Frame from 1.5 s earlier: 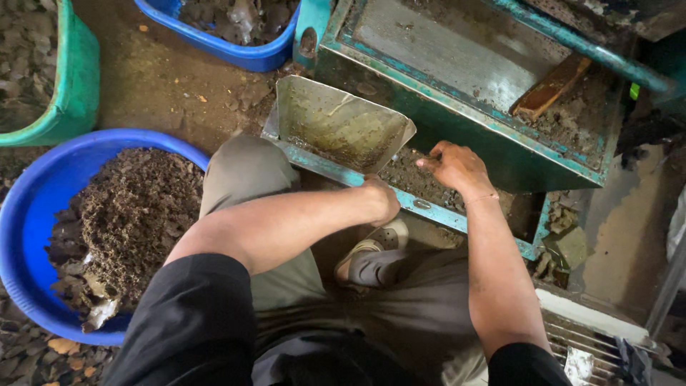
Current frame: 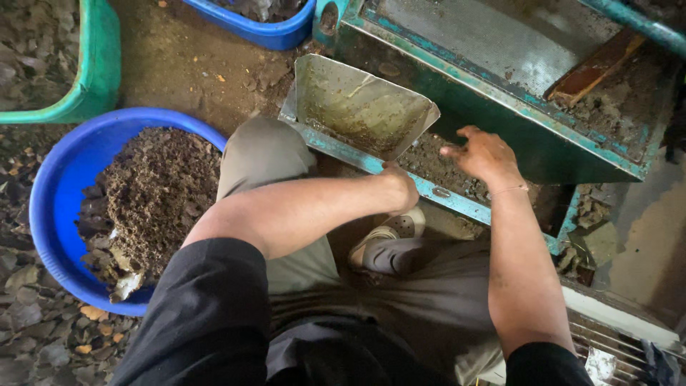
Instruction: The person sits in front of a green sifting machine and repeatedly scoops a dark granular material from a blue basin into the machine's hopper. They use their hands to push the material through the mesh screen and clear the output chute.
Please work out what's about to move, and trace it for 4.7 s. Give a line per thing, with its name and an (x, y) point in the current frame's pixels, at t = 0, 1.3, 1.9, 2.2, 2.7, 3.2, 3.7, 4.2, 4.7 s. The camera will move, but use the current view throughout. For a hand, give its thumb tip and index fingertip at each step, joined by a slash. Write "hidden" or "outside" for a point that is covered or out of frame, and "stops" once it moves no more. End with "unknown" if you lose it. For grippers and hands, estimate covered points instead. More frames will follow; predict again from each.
bent sheet-metal scoop: (362, 106) (362, 106) (362, 106) (362, 106) (362, 106) (362, 106) (362, 106) (359, 98) (376, 92)
left hand: (387, 211)/(394, 200) (385, 210)/(394, 199) (386, 210)/(397, 199) (386, 210)/(397, 200) (387, 210)/(398, 200) (387, 210)/(396, 202) (379, 226)/(388, 216) (381, 231)/(381, 219) (376, 227)/(387, 215)
right hand: (440, 151)/(458, 130) (438, 153)/(455, 134) (440, 151)/(466, 109) (441, 152)/(470, 102) (440, 153)/(466, 108) (439, 154)/(457, 123) (437, 153)/(453, 128) (418, 119)/(422, 120) (452, 112)/(471, 110)

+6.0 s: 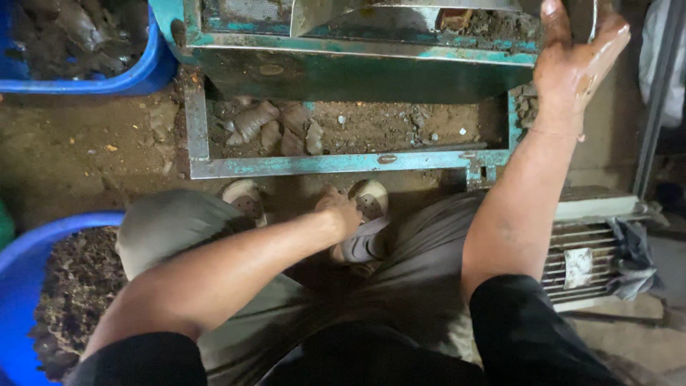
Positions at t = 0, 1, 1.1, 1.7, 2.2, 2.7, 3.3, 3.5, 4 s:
bent sheet-metal scoop: (429, 5) (426, 10) (426, 9) (421, 11) (425, 10) (427, 11) (426, 13) (336, 32) (336, 31)
left hand: (353, 222)/(349, 218) (332, 228)/(343, 215) stops
right hand: (550, 20)/(598, 2) (537, 12)/outside (539, 12)/outside (537, 20)/outside (541, 23)/outside (543, 23)/outside (542, 23)/outside (543, 22)/outside (542, 22)/outside

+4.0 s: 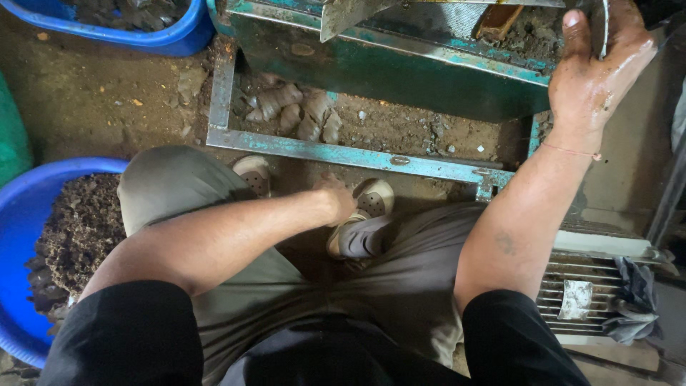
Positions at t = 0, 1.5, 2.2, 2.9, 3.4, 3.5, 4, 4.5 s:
bent sheet-metal scoop: (359, 11) (350, 11) (347, 10) (345, 19) (342, 24) (343, 24) (341, 26) (331, 17)
right hand: (570, 27)/outside (567, 29)/outside (574, 37)/(620, 4) (567, 21)/(587, 1) (561, 19)/(572, 7) (563, 17)/(572, 8) (564, 18)/(569, 13) (574, 29)/(610, 5)

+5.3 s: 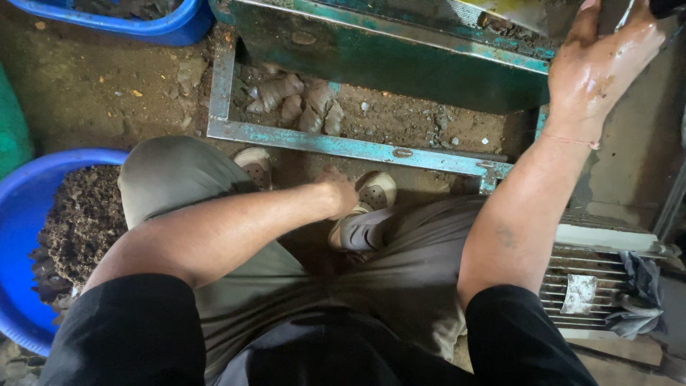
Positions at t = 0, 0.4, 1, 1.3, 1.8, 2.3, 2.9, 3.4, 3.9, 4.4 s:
bent sheet-metal scoop: (520, 11) (328, 9) (307, 6) outside (436, 16) (341, 34) (275, 83) (273, 74) (260, 69) (260, 69)
brown wooden scraper block: (495, 23) (495, 23) (495, 23) (495, 23) hidden hidden hidden hidden (494, 12) outside
left hand: (332, 211)/(341, 199) (334, 211)/(341, 201) (336, 209)/(343, 198) (339, 207)/(344, 198) (341, 205)/(339, 193) (346, 215)/(349, 202) (350, 214)/(357, 198) (348, 215)/(356, 198) (347, 214)/(358, 198) (360, 220)/(373, 203)
right hand: (592, 16)/outside outside outside outside (524, 40)/(560, 25) (446, 58)/(439, 56) (358, 93)/(368, 94) (343, 85)/(359, 89) outside/(526, 4) outside

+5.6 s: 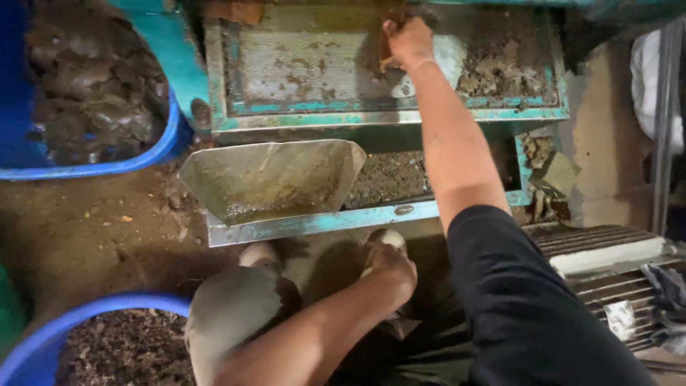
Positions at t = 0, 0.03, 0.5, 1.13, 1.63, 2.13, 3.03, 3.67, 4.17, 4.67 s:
brown wooden scraper block: (392, 34) (400, 32) (443, 27) (266, 47) (446, 36) (492, 43) (479, 51) stops
left hand: (388, 295)/(398, 270) (388, 293)/(396, 272) (393, 295)/(401, 277) (393, 283)/(395, 264) (397, 285)/(384, 270) (396, 280)/(385, 267) (354, 280)/(351, 270) (351, 272)/(352, 260) (362, 271)/(362, 258) (366, 272)/(361, 268)
right hand: (386, 20)/(407, 28) (395, 20)/(416, 27) (425, 8)/(435, 19) (259, 39)/(269, 38) (438, 51)/(464, 55) (489, 101)/(520, 102) (379, 202)/(398, 186) (385, 205)/(400, 188) (383, 216)/(393, 185) (394, 191)/(410, 169)

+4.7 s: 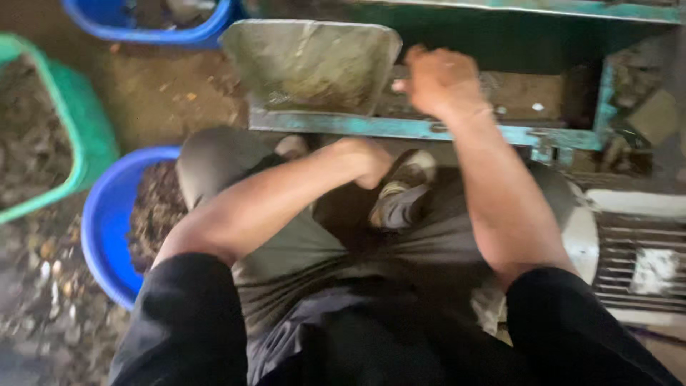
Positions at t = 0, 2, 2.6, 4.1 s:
left hand: (364, 180)/(362, 176) (413, 196)/(418, 154) (357, 219)/(368, 205) (347, 210)/(354, 201)
right hand: (393, 86)/(415, 66) (352, 112)/(370, 84) (339, 132)/(355, 103) (333, 139)/(340, 107)

